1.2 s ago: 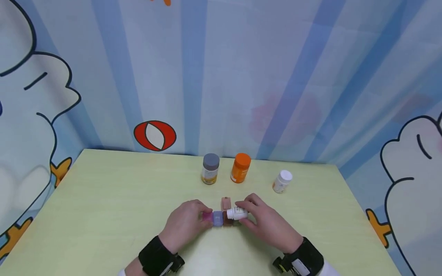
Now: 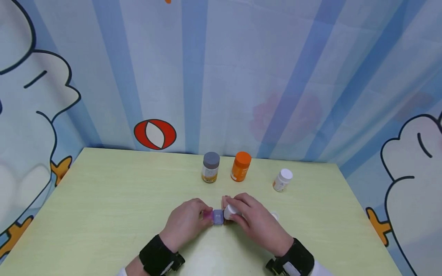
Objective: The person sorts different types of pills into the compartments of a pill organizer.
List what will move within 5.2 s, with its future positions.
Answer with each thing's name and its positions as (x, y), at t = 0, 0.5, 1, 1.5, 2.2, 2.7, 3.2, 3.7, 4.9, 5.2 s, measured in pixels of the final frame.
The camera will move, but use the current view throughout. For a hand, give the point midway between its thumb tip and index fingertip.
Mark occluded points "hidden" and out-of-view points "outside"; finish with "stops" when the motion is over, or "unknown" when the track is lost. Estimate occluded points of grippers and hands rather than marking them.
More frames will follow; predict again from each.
small white pill bottle: (231, 212) (238, 210) (234, 233) (231, 242) (229, 246) (228, 244) (227, 246) (226, 247) (228, 249) (235, 239)
small white bottle cap: (275, 216) (275, 216) (275, 216) (275, 216) (270, 219) (267, 220) (233, 240) (228, 244) (230, 245) (239, 232)
left hand: (214, 210) (214, 208) (224, 226) (230, 232) (229, 237) (230, 238) (230, 238) (228, 241) stops
right hand: (228, 204) (240, 206) (235, 225) (226, 233) (254, 212) (260, 217) (230, 235) (225, 239) (227, 237) (237, 224)

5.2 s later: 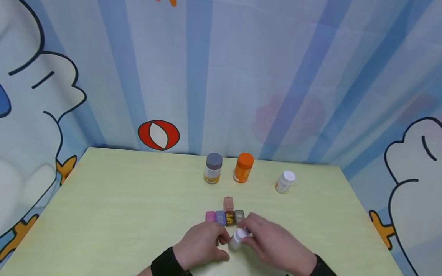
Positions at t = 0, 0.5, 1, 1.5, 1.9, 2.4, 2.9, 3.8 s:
small white pill bottle: (238, 240) (270, 183) stops
small white bottle cap: (242, 232) (274, 177) stops
left hand: (229, 242) (229, 241) (229, 241) (226, 225) (214, 211) stops
right hand: (240, 225) (270, 175) (268, 177) (258, 182) (234, 197) (228, 208) (225, 211) (221, 213)

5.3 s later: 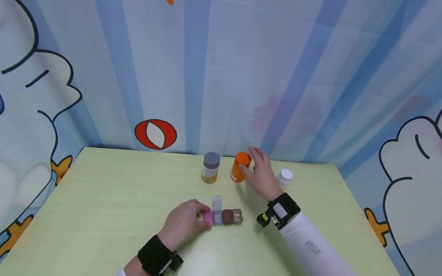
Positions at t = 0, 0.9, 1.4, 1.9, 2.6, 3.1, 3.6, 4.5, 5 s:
multicolored pill organizer: (222, 217) (222, 209) stops
orange pill bottle: (239, 170) (235, 222) (226, 236) stops
orange bottle cap: (243, 159) (239, 208) (230, 226) (229, 226) (230, 226) (229, 226) (229, 226) (249, 211) (262, 225)
left hand: (212, 213) (211, 204) (224, 223) (229, 229) stops
right hand: (243, 155) (236, 201) (226, 220) (222, 223) (224, 222) (223, 222) (223, 222) (242, 207) (255, 215)

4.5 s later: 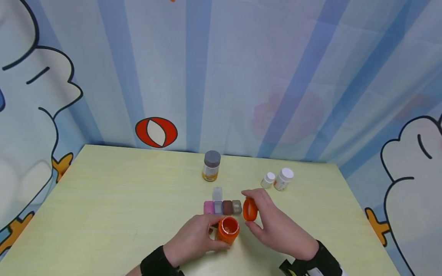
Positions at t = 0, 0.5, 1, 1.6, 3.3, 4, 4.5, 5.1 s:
orange pill bottle: (227, 232) (227, 232) (227, 232) (241, 215) (228, 203) (227, 203) (233, 207) (235, 219)
orange bottle cap: (250, 209) (263, 224) (266, 220) hidden hidden hidden hidden hidden
left hand: (230, 228) (230, 227) (224, 214) (210, 202) unknown
right hand: (242, 205) (256, 213) (234, 225) (236, 210) (231, 201) (229, 198) (235, 203) (231, 217)

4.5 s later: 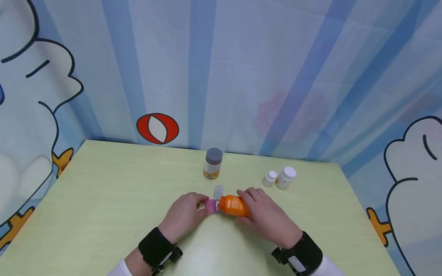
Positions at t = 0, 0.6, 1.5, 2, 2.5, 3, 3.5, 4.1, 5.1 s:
orange pill bottle: (234, 205) (237, 218) (228, 234) stops
orange bottle cap: hidden hidden (264, 222) (251, 225) (235, 228) stops
left hand: (211, 200) (211, 200) (222, 210) (232, 230) stops
right hand: (236, 202) (233, 215) (260, 215) (248, 220) (230, 224) (228, 227) (228, 223) (228, 229) (229, 223)

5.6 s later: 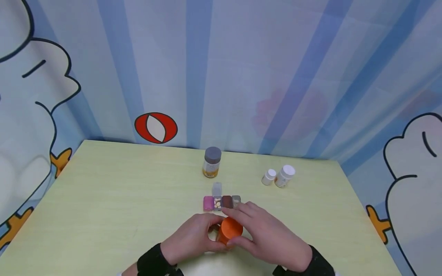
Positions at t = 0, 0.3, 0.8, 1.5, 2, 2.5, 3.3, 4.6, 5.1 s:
orange pill bottle: (226, 236) (226, 236) (226, 237) (226, 235) (253, 172) stops
orange bottle cap: (232, 228) (232, 228) (231, 228) (233, 227) (260, 161) stops
left hand: (230, 229) (230, 228) (230, 229) (230, 227) (222, 212) (220, 207) (210, 196) (209, 198) (209, 200)
right hand: (225, 222) (227, 223) (228, 225) (228, 221) (254, 163) (253, 162) (224, 184) (217, 198) (212, 201)

